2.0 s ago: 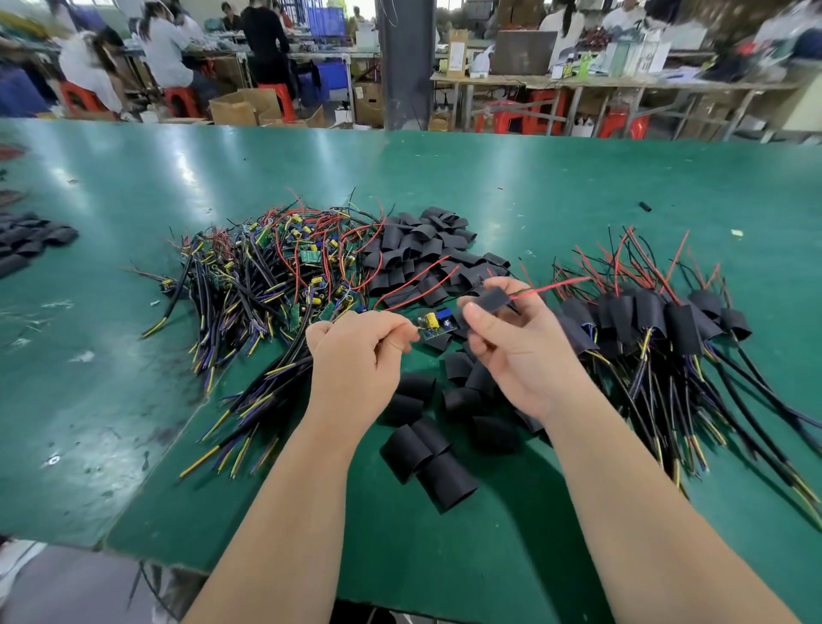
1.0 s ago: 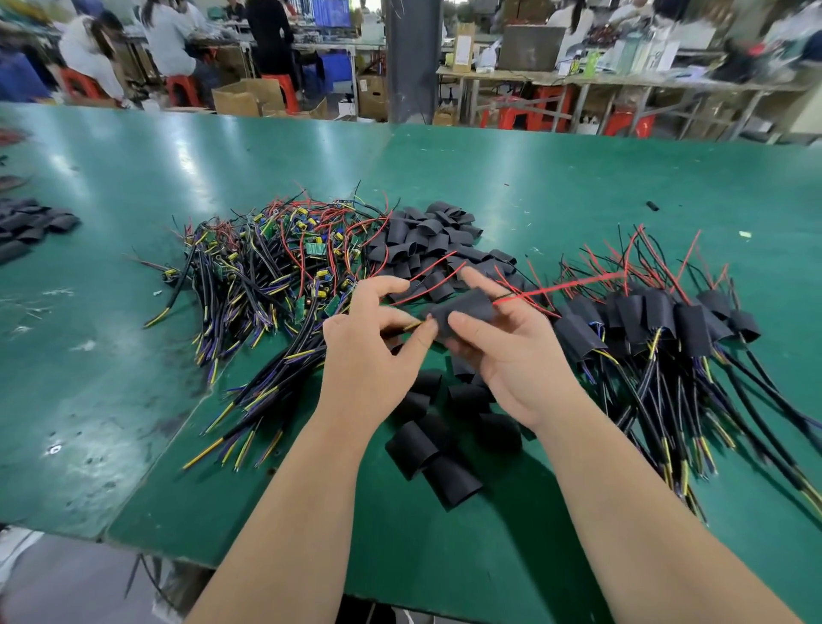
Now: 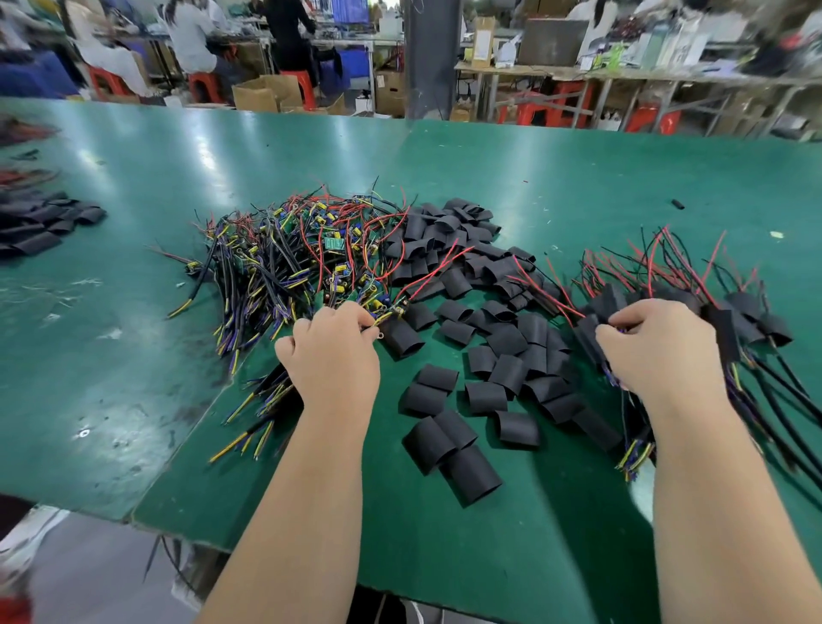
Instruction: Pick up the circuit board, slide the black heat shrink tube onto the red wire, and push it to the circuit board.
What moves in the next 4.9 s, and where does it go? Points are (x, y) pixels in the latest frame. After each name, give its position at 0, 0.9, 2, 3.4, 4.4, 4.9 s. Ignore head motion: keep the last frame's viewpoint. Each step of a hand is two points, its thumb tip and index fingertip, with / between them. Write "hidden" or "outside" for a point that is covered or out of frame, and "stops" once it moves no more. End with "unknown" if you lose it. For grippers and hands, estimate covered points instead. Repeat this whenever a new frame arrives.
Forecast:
black heat shrink tube: (663, 276) (629, 304) (629, 304) (629, 304) hidden hidden
small circuit board with wires: (383, 315) (475, 313) (408, 269) (444, 292) (452, 290) (456, 295)
black heat shrink tube: hidden hidden (499, 345) (555, 291) (602, 265) (626, 256)
left hand: (365, 319)/(365, 317) (447, 317)/(452, 313) (378, 278)/(380, 285) (402, 293)/(410, 303) (416, 283)/(436, 289) (413, 294)/(429, 308)
right hand: (610, 326)/(607, 333) (469, 326)/(467, 291) (464, 345)/(465, 318) (558, 277)/(558, 289) (621, 252)/(560, 245) (653, 245)/(587, 230)

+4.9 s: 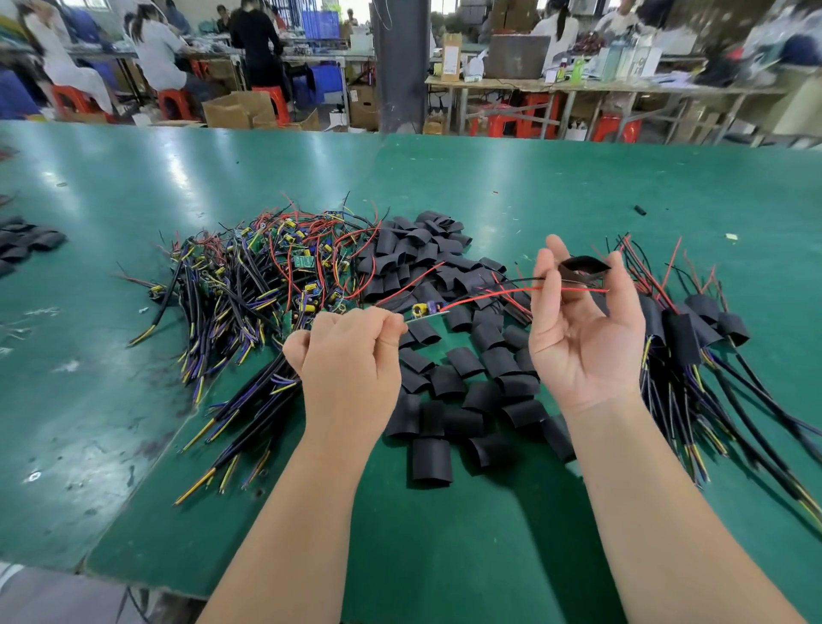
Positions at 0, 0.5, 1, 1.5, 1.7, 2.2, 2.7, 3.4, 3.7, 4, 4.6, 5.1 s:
small circuit board with wires: (423, 311) (470, 318) (458, 322) (459, 327) (455, 325) (453, 331) (465, 335) (428, 360) (455, 344) (451, 340) (445, 320) (438, 319)
black heat shrink tube: (583, 268) (536, 279) (529, 278) (527, 291) (538, 292) (528, 285) (535, 285) (524, 294) (575, 288) (562, 299) (490, 296) (481, 302)
left hand: (378, 313)/(396, 325) (486, 317)/(501, 311) (462, 316)/(479, 323) (464, 318)/(480, 330) (453, 316)/(473, 330) (453, 313)/(469, 333) (477, 325)/(482, 312) (478, 355)/(458, 312) (437, 331)/(436, 349) (419, 334)/(426, 360) (415, 314)/(428, 344) (403, 313)/(415, 346)
right hand: (607, 257)/(546, 243) (560, 258)/(508, 258) (554, 258)/(525, 253) (541, 266)/(516, 250) (549, 269)/(508, 251) (548, 259)/(515, 251) (558, 262)/(522, 271) (500, 296)/(501, 293) (550, 285)/(569, 291) (516, 297)/(547, 272) (496, 300)/(485, 270) (484, 311)/(479, 290)

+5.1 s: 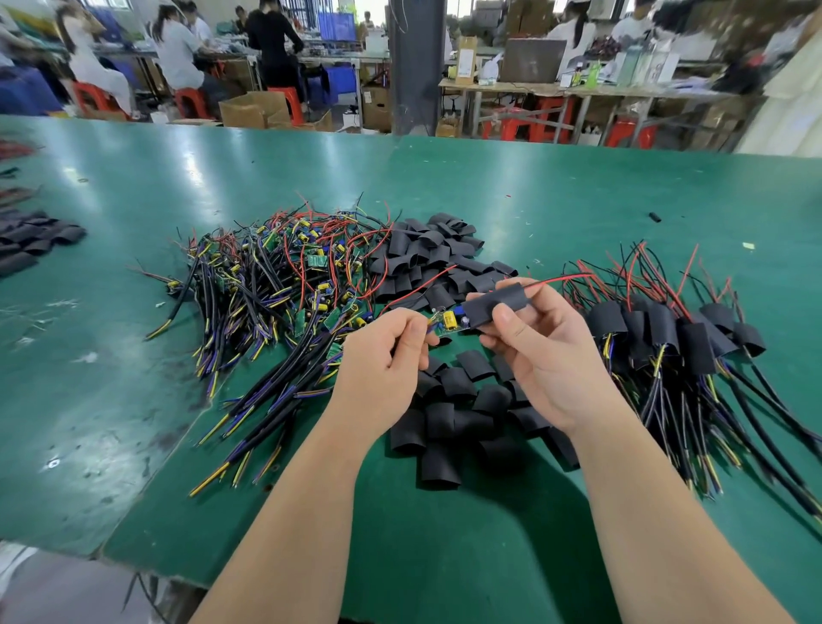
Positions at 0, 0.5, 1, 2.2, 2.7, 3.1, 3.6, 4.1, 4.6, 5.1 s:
small circuit board with wires: (451, 320) (446, 329) (447, 328) (462, 331) (456, 330) (606, 267) (617, 290) (627, 309) stops
black heat shrink tube: (495, 305) (477, 316) (481, 322) (473, 327) (463, 326) (612, 262) (628, 304) stops
small circuit board with wires: hidden hidden hidden hidden hidden hidden (356, 328) (355, 325) (446, 334) (457, 334)
left hand: (416, 314)/(428, 347) (427, 320)/(439, 344) (428, 321)/(441, 347) (432, 333)/(444, 354) (430, 328)/(434, 350) (398, 307)/(414, 322) (346, 352)/(341, 321) (347, 338)/(340, 330) (440, 353)/(434, 321) (434, 352)/(436, 325)
right hand: (498, 314)/(493, 294) (478, 323)/(477, 307) (479, 341)/(478, 304) (466, 345)/(462, 302) (447, 346)/(442, 306) (606, 261)/(608, 272) (633, 300)/(637, 270) (537, 322)/(525, 309) (465, 327)/(463, 317) (476, 326)/(479, 324)

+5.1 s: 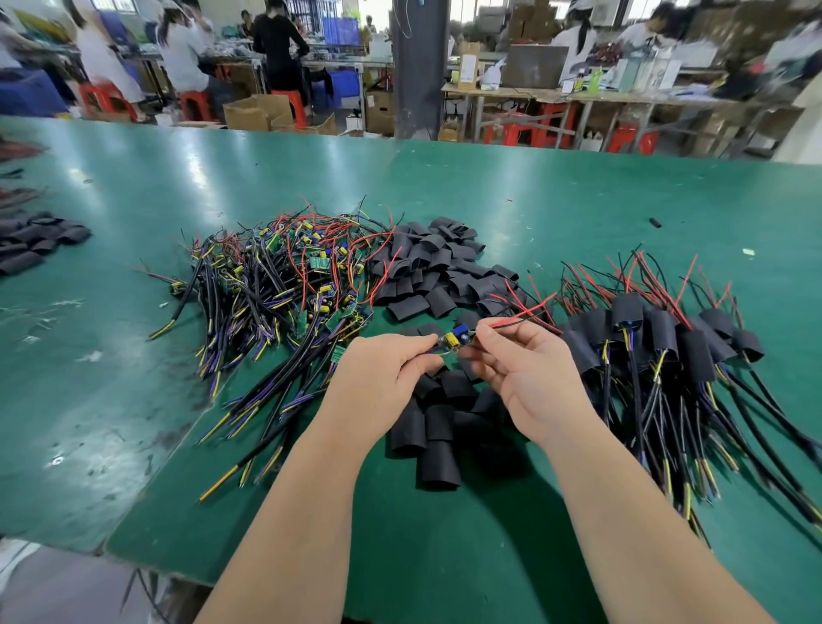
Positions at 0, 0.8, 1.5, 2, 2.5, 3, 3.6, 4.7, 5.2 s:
small circuit board with wires: (457, 337) (434, 313) (436, 314) (439, 328) (433, 325) (438, 329) (436, 327) (444, 341) (446, 343)
black heat shrink tube: hidden hidden (509, 274) (587, 294) (596, 285) (597, 282) (605, 284) (471, 334) (466, 331)
left hand: (434, 354)/(437, 328) (407, 322)/(414, 330) (402, 323)/(415, 332) (404, 333)/(419, 344) (396, 333)/(416, 337) (404, 333)/(418, 339) (403, 332)/(417, 339) (424, 342)/(437, 343) (435, 344)/(443, 343)
right hand: (477, 329)/(479, 327) (405, 319)/(392, 303) (484, 284)/(503, 267) (608, 281)/(582, 287) (627, 271)/(572, 278) (637, 271)/(574, 271) (641, 265)/(598, 286) (474, 338)/(479, 317) (488, 317)/(467, 321)

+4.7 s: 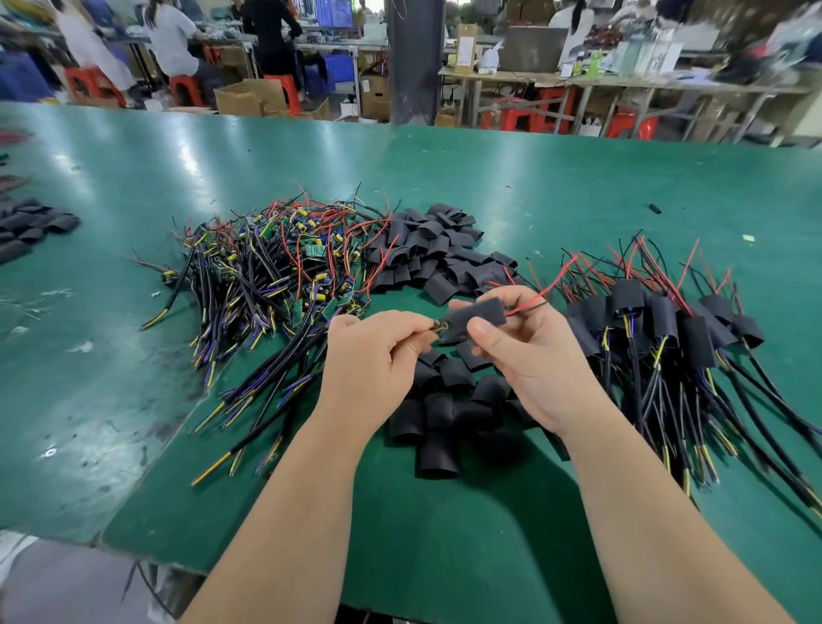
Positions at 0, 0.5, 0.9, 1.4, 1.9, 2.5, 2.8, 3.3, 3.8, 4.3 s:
small circuit board with wires: (443, 328) (445, 330) (445, 322) (444, 318) (452, 321) (478, 299) (460, 314) (520, 274) hidden hidden
black heat shrink tube: (471, 320) (466, 318) (467, 314) (467, 310) (465, 313) (487, 295) (468, 309) (528, 272) hidden hidden
left hand: (423, 329)/(437, 330) (435, 331)/(442, 331) (435, 318)/(442, 337) (438, 319)/(438, 342) (443, 331)/(437, 334) (437, 323)/(437, 329) (436, 313)/(387, 355) (411, 306)/(409, 333) (377, 301)/(395, 310) (385, 305)/(391, 318)
right hand: (474, 324)/(479, 303) (488, 303)/(466, 308) (488, 299)/(454, 316) (490, 294)/(451, 302) (470, 309)/(460, 296) (488, 305)/(511, 282) (473, 315)/(487, 296) (521, 277)/(536, 276) (549, 323)/(582, 316) (584, 350)/(606, 315)

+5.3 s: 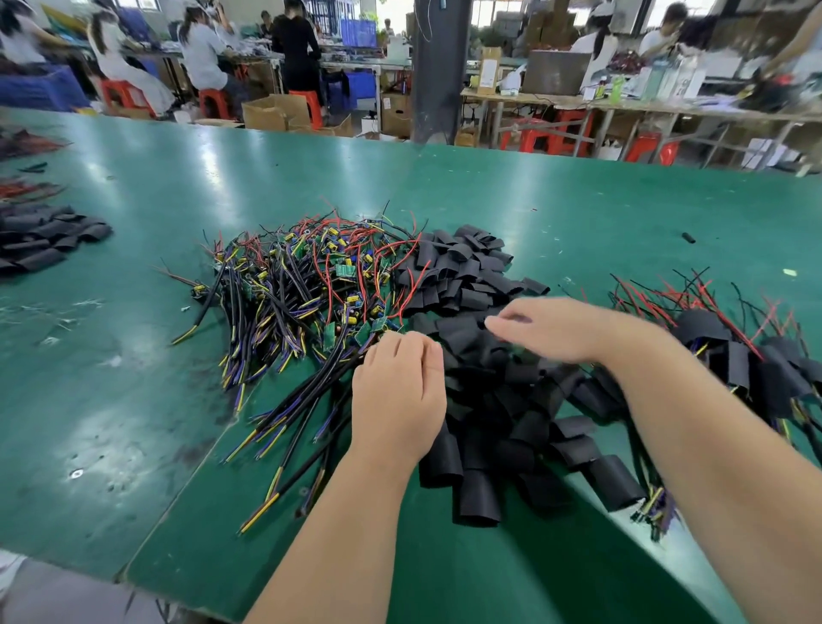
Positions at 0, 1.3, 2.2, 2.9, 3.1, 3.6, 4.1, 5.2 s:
small circuit board with wires: hidden hidden (374, 365) (446, 330) (465, 333) (499, 355) (500, 364) (449, 331)
black heat shrink tube: hidden hidden (460, 416) (532, 436) (510, 432) (557, 370) (560, 370) (620, 332)
left hand: (430, 343)/(430, 358) (392, 365)/(406, 338) (357, 369)/(363, 335) (415, 321)/(434, 303) (428, 326)/(446, 312) (470, 348)/(488, 341) (483, 367)/(491, 340) (439, 342)/(446, 358)
right hand: (486, 318)/(503, 327) (480, 347)/(483, 348) (450, 424)/(492, 430) (509, 423)/(483, 390) (464, 391)/(435, 351) (494, 359)/(506, 352) (505, 346)/(520, 367) (630, 315)/(624, 311)

